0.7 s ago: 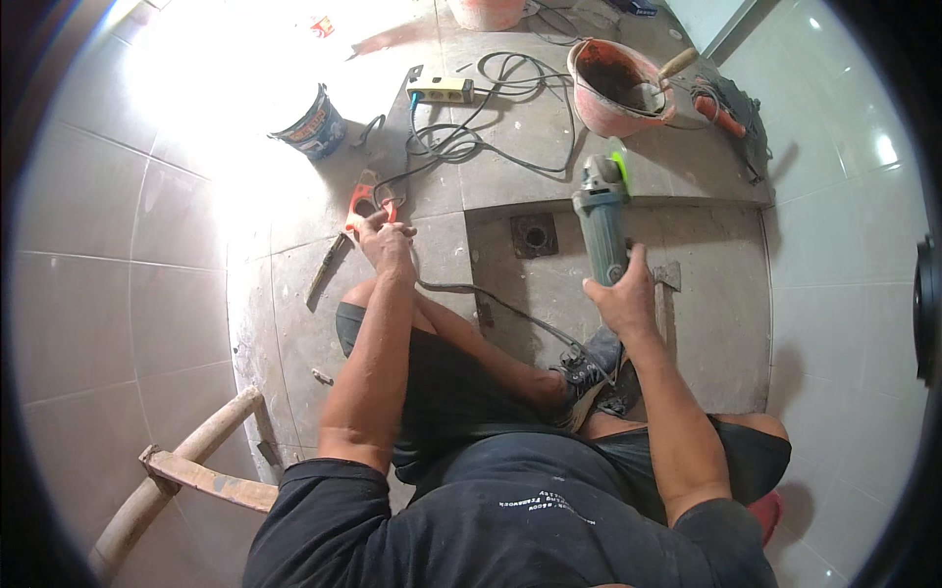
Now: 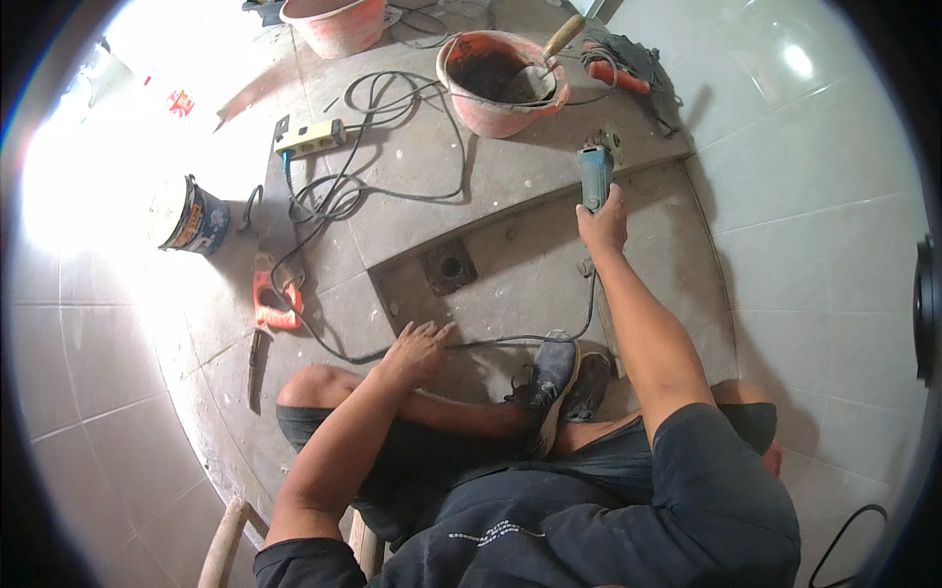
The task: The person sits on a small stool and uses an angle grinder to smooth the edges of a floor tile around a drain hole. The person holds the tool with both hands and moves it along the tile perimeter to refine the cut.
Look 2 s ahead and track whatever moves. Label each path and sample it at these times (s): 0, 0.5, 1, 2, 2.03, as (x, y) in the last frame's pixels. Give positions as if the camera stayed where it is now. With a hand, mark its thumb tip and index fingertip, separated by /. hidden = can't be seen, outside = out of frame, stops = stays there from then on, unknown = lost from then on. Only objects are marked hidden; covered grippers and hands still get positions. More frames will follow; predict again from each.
teal angle grinder: (596, 173) (623, 176) (642, 223) (642, 232) (642, 232)
wooden-handled hammer: (587, 272) (587, 272) (587, 272) (616, 241) (623, 234)
black grinder power cord: (459, 345) (448, 361) (452, 357) stops
left hand: (443, 357)/(453, 325) (432, 366)/(445, 354) (424, 359)/(439, 354) (425, 356)/(426, 352) (425, 355)/(425, 353)
right hand: (582, 208)/(614, 186) (601, 211)/(635, 190) (624, 265)/(647, 234) (607, 243)/(620, 241) (613, 235)/(626, 234)

